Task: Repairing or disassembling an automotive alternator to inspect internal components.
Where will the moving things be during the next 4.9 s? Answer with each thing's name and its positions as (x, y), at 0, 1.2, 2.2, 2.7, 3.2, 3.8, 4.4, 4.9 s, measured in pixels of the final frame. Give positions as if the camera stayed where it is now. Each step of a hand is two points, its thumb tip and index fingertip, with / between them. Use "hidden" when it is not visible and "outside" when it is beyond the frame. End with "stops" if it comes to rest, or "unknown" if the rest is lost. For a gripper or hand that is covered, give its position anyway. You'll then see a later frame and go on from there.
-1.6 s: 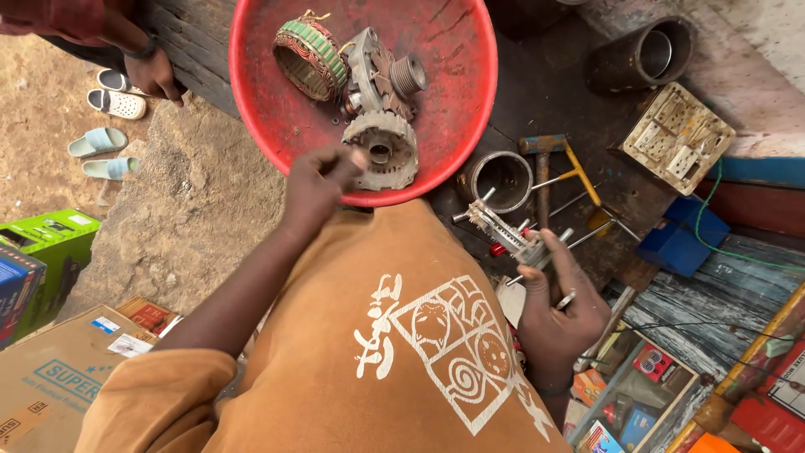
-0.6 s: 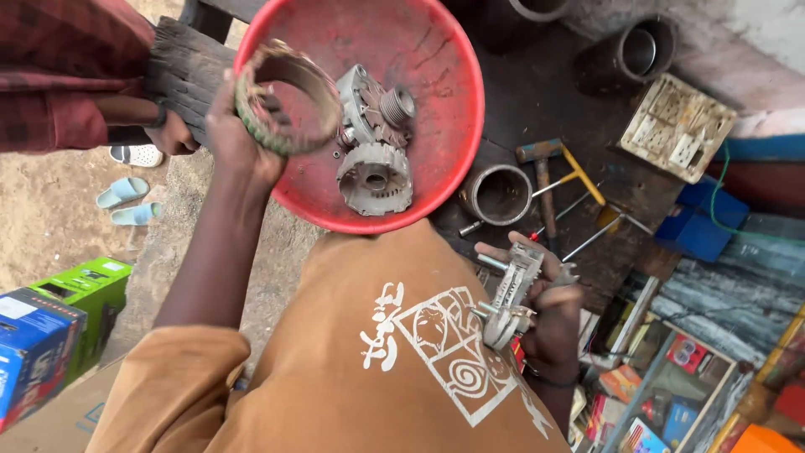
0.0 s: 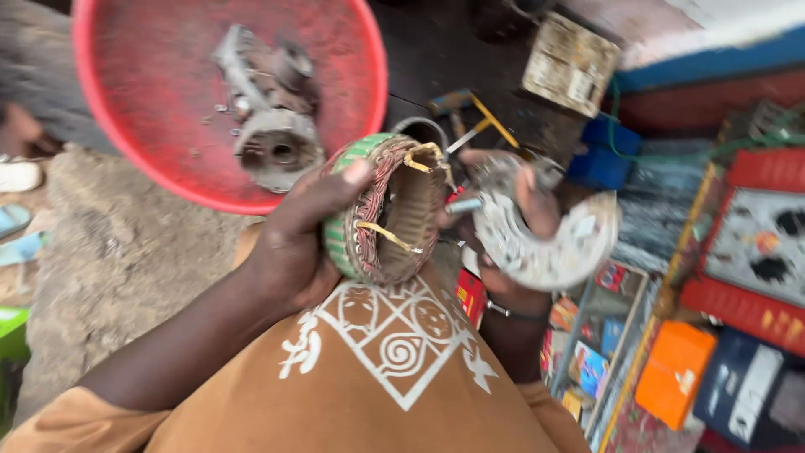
green stator ring with copper windings: (384, 210) (412, 224) (412, 228) (417, 226) (412, 231) (422, 235) (444, 229) (443, 218)
horseshoe-shaped metal rectifier plate: (543, 229) (512, 188) (486, 188) (502, 190) (516, 186) (508, 176) (533, 197) (538, 187)
small steel open-end wrench: hidden (546, 178) (507, 207) hidden hidden hidden hidden hidden
left hand: (354, 168)/(414, 156) (375, 163)/(399, 182) (392, 168)/(426, 187) (394, 161)/(433, 178) (401, 152)/(431, 185) (430, 159)/(456, 187) (424, 204)/(417, 133) (423, 226)/(442, 144)
right hand: (531, 176)/(474, 158) (540, 204)/(515, 200) (526, 204)/(497, 198) (519, 219)/(492, 196) (512, 200)/(493, 174) (504, 191)/(458, 154) (521, 206)/(487, 179) (526, 205)/(498, 145)

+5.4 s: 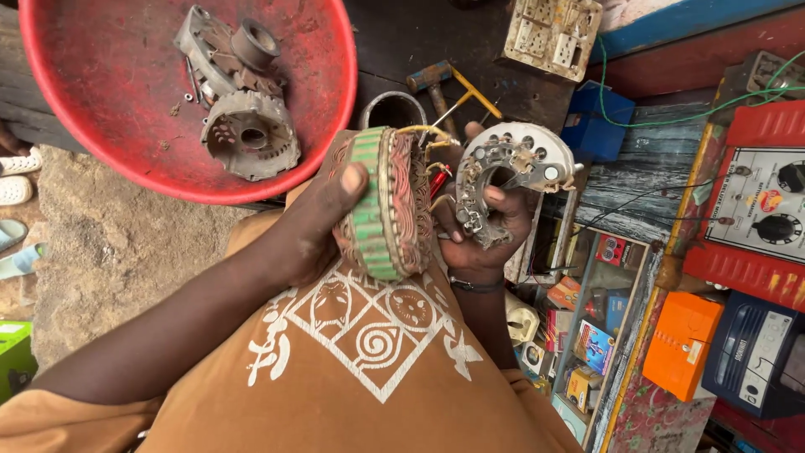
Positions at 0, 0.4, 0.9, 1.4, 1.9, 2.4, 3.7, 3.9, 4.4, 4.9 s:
green stator ring with copper windings: (385, 203) (382, 200) (384, 203) (387, 203) (396, 206) (399, 212) (390, 207) (391, 207) (394, 206) (398, 202)
horseshoe-shaped metal rectifier plate: (509, 175) (496, 180) (493, 188) (492, 189) (493, 175) (491, 176) (488, 194) (486, 196) (485, 205) (488, 185)
left hand: (351, 167)/(404, 157) (351, 148)/(410, 158) (355, 145)/(418, 172) (359, 147)/(420, 184) (383, 178)/(387, 149) (400, 207)/(383, 150) (380, 181)/(381, 153) (381, 178)/(383, 151) (381, 153)/(429, 174) (392, 175)/(388, 146)
right hand: (500, 194)/(487, 137) (485, 194)/(470, 137) (479, 198)/(467, 144) (477, 198)/(468, 145) (485, 198)/(463, 170) (480, 192)/(464, 155) (467, 201)/(477, 135) (464, 203)/(477, 139) (478, 204)/(474, 152) (470, 196)/(470, 139)

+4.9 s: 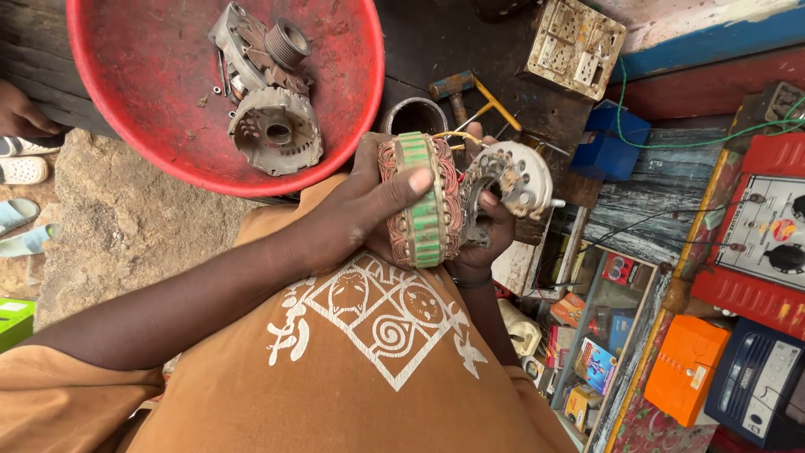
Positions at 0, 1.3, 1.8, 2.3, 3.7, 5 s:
green stator ring with copper windings: (419, 199) (426, 215) (425, 209) (416, 213) (427, 220) (392, 278)
horseshoe-shaped metal rectifier plate: (506, 189) (508, 189) (483, 189) (510, 191) (527, 181) (464, 202)
left hand: (418, 170)/(410, 144) (436, 235)/(419, 151) (436, 247)/(419, 142) (420, 221)/(414, 150) (419, 222)/(409, 161) (392, 192)/(404, 200)
right hand: (487, 199)/(489, 143) (497, 202)/(492, 156) (485, 209)/(473, 187) (496, 204)/(481, 152) (513, 196)/(502, 142) (473, 207)/(449, 162)

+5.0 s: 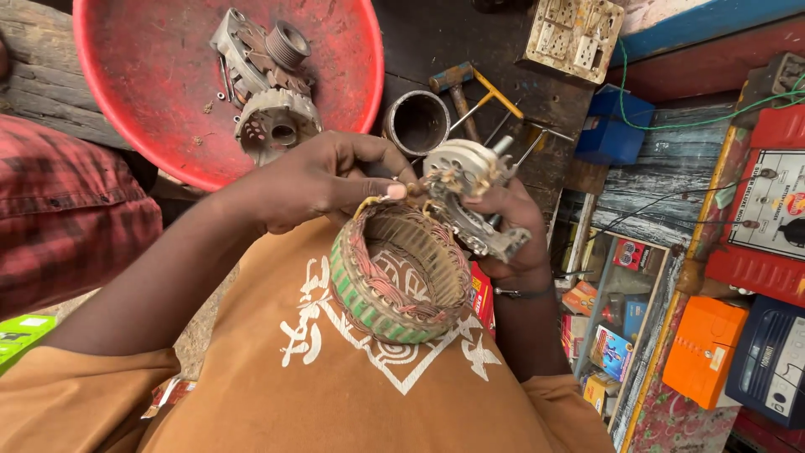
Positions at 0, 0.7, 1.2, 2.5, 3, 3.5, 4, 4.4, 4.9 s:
horseshoe-shaped metal rectifier plate: (470, 194) (452, 193) (444, 180) (433, 160) (427, 153) stops
left hand: (398, 187)/(410, 194) (394, 201)/(389, 202) (395, 206)/(385, 208) (392, 188)/(396, 169) (393, 188)/(397, 168) (394, 186)/(396, 170) (393, 187)/(394, 165) (393, 191)/(384, 174) (391, 192)/(381, 173)
right hand: (480, 199)/(453, 154) (466, 184)/(440, 176) (460, 175)/(431, 169) (470, 116)/(429, 158) (524, 129)/(441, 158) (517, 118)/(442, 147) (522, 130)/(444, 150) (520, 137)/(449, 148) (517, 144)/(450, 150)

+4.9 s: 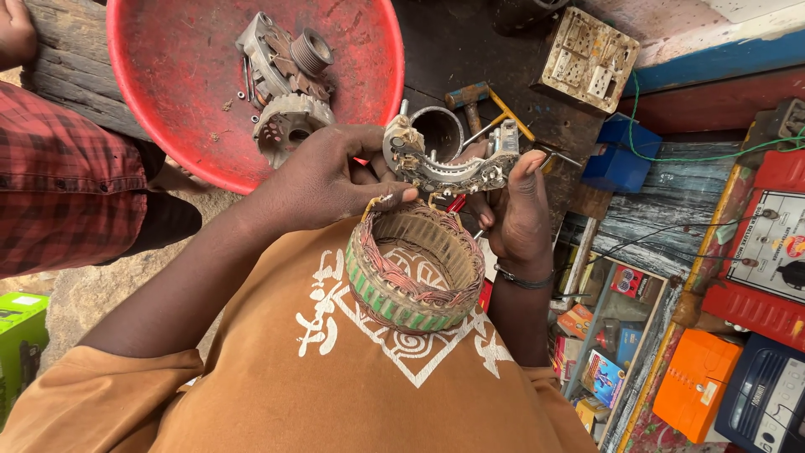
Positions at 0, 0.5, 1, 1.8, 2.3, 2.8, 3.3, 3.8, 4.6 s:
green stator ring with copper windings: (415, 266) (415, 267) (414, 263) (414, 255) (421, 263) (423, 261) (435, 275) (424, 262) (426, 261)
horseshoe-shaped metal rectifier plate: (449, 162) (447, 161) (442, 159) (425, 129) (423, 131) (424, 130) (448, 141) (449, 113) (446, 127)
small steel open-end wrench: hidden (489, 203) (488, 202) (488, 172) (489, 168) (480, 170) (514, 174) (497, 167) (499, 171)
left hand: (414, 198)/(405, 179) (412, 201)/(407, 173) (406, 194)/(411, 157) (408, 178)/(398, 142) (414, 179)/(394, 145) (414, 177)/(395, 144) (431, 189)/(417, 147) (415, 145)/(416, 102) (414, 157)/(416, 105)
right hand: (541, 163)/(472, 163) (447, 228)/(449, 157) (440, 212)/(454, 159) (436, 202)/(451, 139) (451, 195)/(447, 174) (443, 182)/(441, 177) (473, 184)/(480, 196) (463, 179)/(455, 190) (462, 185)/(453, 183)

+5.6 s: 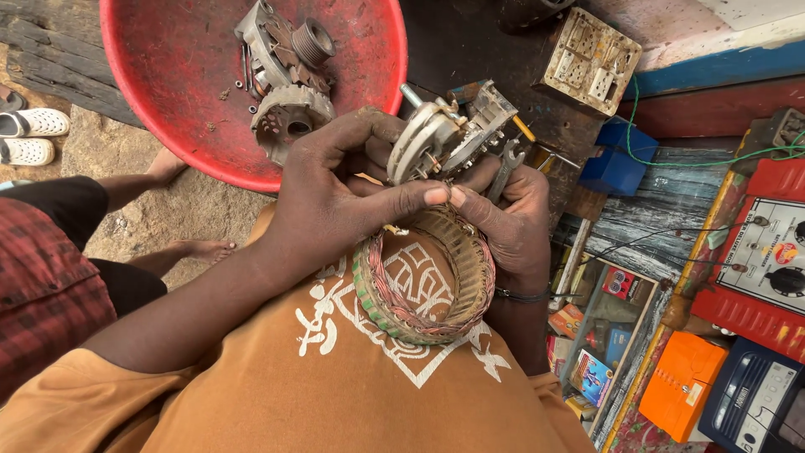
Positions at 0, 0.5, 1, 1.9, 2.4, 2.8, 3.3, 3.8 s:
horseshoe-shaped metal rectifier plate: (448, 136) (449, 143) (461, 153) (470, 156) (475, 177) (476, 194) (477, 200) (479, 194)
small steel open-end wrench: (504, 172) (508, 175) (504, 177) (546, 223) (538, 244) (536, 243) (524, 240) (526, 239)
left hand: (441, 195)/(419, 155) (432, 223)/(414, 157) (440, 228)/(420, 175) (406, 170)/(405, 165) (409, 179)/(421, 163) (412, 187)/(429, 164) (421, 194)/(436, 169) (424, 181)/(444, 157)
right hand: (459, 195)/(463, 199) (455, 197)/(465, 206) (457, 202)/(454, 176) (474, 238)/(473, 215) (477, 228)/(481, 227) (480, 226)/(483, 216) (482, 229)/(508, 212) (477, 227)/(486, 211)

